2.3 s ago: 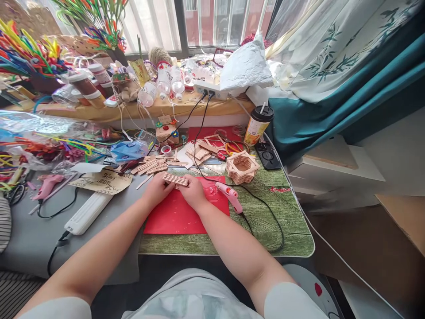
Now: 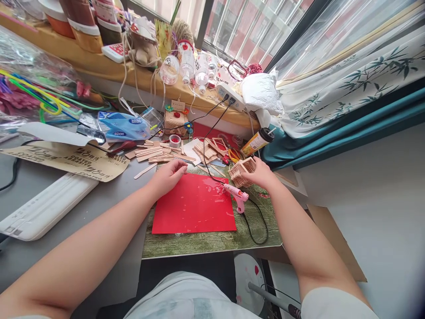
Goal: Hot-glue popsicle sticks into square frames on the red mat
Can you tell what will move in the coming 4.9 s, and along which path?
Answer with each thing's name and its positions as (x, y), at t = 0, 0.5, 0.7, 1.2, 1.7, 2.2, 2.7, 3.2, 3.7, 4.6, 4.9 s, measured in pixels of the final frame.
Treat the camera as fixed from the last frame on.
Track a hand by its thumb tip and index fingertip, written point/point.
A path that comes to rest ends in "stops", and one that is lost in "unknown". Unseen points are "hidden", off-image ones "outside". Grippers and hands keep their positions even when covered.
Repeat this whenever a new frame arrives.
square popsicle-stick frame stack: (246, 168) (246, 169) (245, 169) (244, 167) (244, 167) (227, 154) (206, 149) (210, 152) stops
wooden popsicle stick: (145, 171) (145, 171) (145, 171) (145, 171) (145, 171) (145, 171) (146, 172) (147, 174) (176, 178) (181, 193) (180, 194)
left hand: (186, 167)/(187, 167) (187, 169)/(188, 168) (188, 169)/(188, 168) (188, 169)/(188, 168) (188, 169)/(187, 169) (187, 171)/(184, 174) (155, 163)/(146, 163) (150, 173)/(149, 167) (178, 173)/(175, 175) (180, 178)/(177, 179) (184, 186)/(178, 185)
right hand: (242, 173)/(251, 159) (242, 174)/(252, 158) (241, 174)/(254, 157) (240, 172)/(251, 153) (241, 171)/(251, 153) (222, 166)/(227, 139) (203, 161)/(206, 137) (192, 157)/(188, 154) (189, 157)/(186, 157) (194, 193)/(192, 196) (196, 190)/(197, 192)

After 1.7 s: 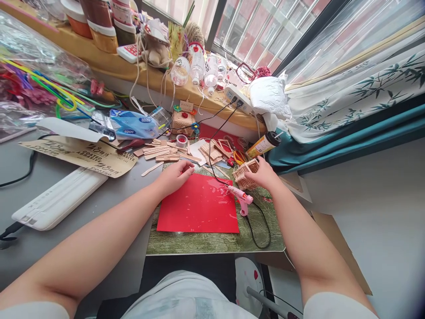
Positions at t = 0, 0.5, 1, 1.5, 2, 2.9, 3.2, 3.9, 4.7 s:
square popsicle-stick frame stack: (248, 169) (233, 155) (212, 150) (216, 153) stops
wooden popsicle stick: (152, 168) (152, 168) (153, 170) (153, 172) (182, 177) (186, 193) (185, 194) (190, 191) (195, 188)
wooden popsicle stick: hidden hidden hidden hidden hidden (197, 181) (201, 182) (201, 178) (207, 181)
left hand: (194, 169)/(193, 169) (193, 171)/(189, 174) (162, 161)/(153, 161) (156, 171)/(155, 165) (184, 173)/(181, 174) (185, 177)/(182, 178) (189, 186)/(183, 184) (156, 159)/(151, 161) (186, 171)/(183, 167)
right hand: (246, 174)/(257, 156) (227, 167)/(233, 141) (208, 161)/(212, 137) (198, 157)/(193, 154) (194, 157)/(191, 157) (199, 193)/(197, 195) (201, 190)/(202, 192) (201, 187)/(200, 188) (209, 186)/(207, 181)

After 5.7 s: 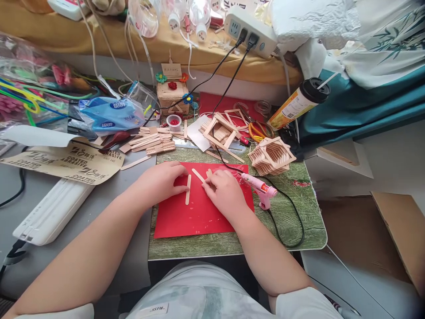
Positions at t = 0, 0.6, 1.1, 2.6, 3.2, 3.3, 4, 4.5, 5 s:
wooden popsicle stick: (200, 177) (197, 182) (198, 182) (190, 168) stops
wooden popsicle stick: (188, 190) (185, 194) (184, 195) (185, 191) (185, 194) (186, 194) (186, 199) stops
wooden popsicle stick: hidden hidden hidden (210, 182) (203, 182) (205, 178) (196, 185) (196, 185) (205, 186)
left hand: (187, 187)/(184, 179) (183, 189)/(185, 183) (184, 189)/(185, 184) (177, 172)/(175, 174) (185, 185)/(185, 183) (187, 190)/(188, 188) (186, 193)/(188, 188) (190, 184)/(188, 188) (188, 185)/(187, 186)
right hand: (207, 183)/(206, 185) (204, 183)/(202, 183) (206, 181)/(204, 181) (211, 184)/(206, 179) (206, 183)/(202, 182) (208, 181)/(203, 179) (204, 188)/(196, 187) (201, 187)/(196, 187) (256, 203)/(275, 186)

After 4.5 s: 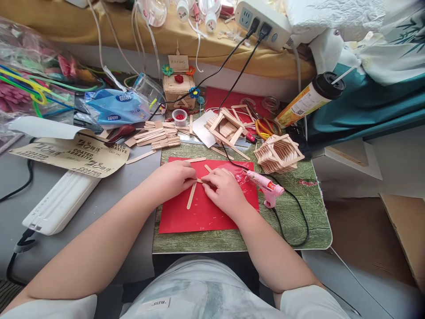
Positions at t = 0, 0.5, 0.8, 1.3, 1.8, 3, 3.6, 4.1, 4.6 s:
pink hot glue gun: (268, 186) (267, 187) (267, 185) (229, 189) (217, 192) (217, 191) (219, 191) (219, 192) (241, 182)
wooden popsicle stick: (201, 181) (209, 182) (207, 178) (197, 165) stops
left hand: (195, 179)/(192, 184) (193, 181)/(192, 182) (192, 179)/(190, 180) (190, 187)/(180, 185) (190, 189)/(180, 187) (190, 190)/(181, 188) (190, 189)/(181, 188) (189, 189)/(180, 188) (192, 185)/(185, 186)
right hand: (206, 183)/(200, 182) (261, 201)/(282, 184) (259, 193)/(262, 188) (223, 198)/(220, 187) (214, 198)/(215, 198) (215, 198)/(215, 198) (213, 198)/(213, 195) (212, 198)/(219, 203) (227, 186)/(226, 180)

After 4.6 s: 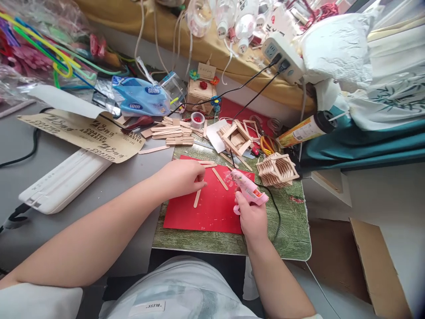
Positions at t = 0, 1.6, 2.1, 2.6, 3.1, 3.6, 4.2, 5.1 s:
pink hot glue gun: (250, 189) (218, 147) (215, 138) (208, 141) (211, 138) (213, 144) (221, 151) (222, 154)
long translucent glue stick: hidden hidden hidden hidden (246, 156) (246, 160) (251, 173) (252, 170)
left hand: (203, 184)/(195, 184) (221, 179)/(222, 168) (219, 172)/(219, 164) (218, 172)/(214, 162) (214, 167)/(214, 159) (210, 160)/(218, 163) (218, 172)/(218, 174) (223, 175)/(224, 179)
right hand: (237, 190)/(235, 184) (213, 141)/(211, 148) unknown

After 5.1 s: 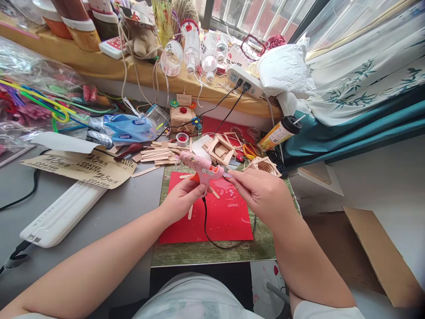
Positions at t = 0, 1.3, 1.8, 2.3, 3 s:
pink hot glue gun: (203, 167) (225, 192) (222, 196) (219, 197) (218, 197)
long translucent glue stick: (228, 177) (286, 202) (281, 213) (279, 213) (277, 216)
wooden popsicle stick: (191, 211) hidden (196, 201) stops
right hand: (234, 180)/(226, 178) (219, 199)/(213, 187) (217, 202)/(211, 191) (212, 202)/(210, 197) (211, 201)/(207, 195)

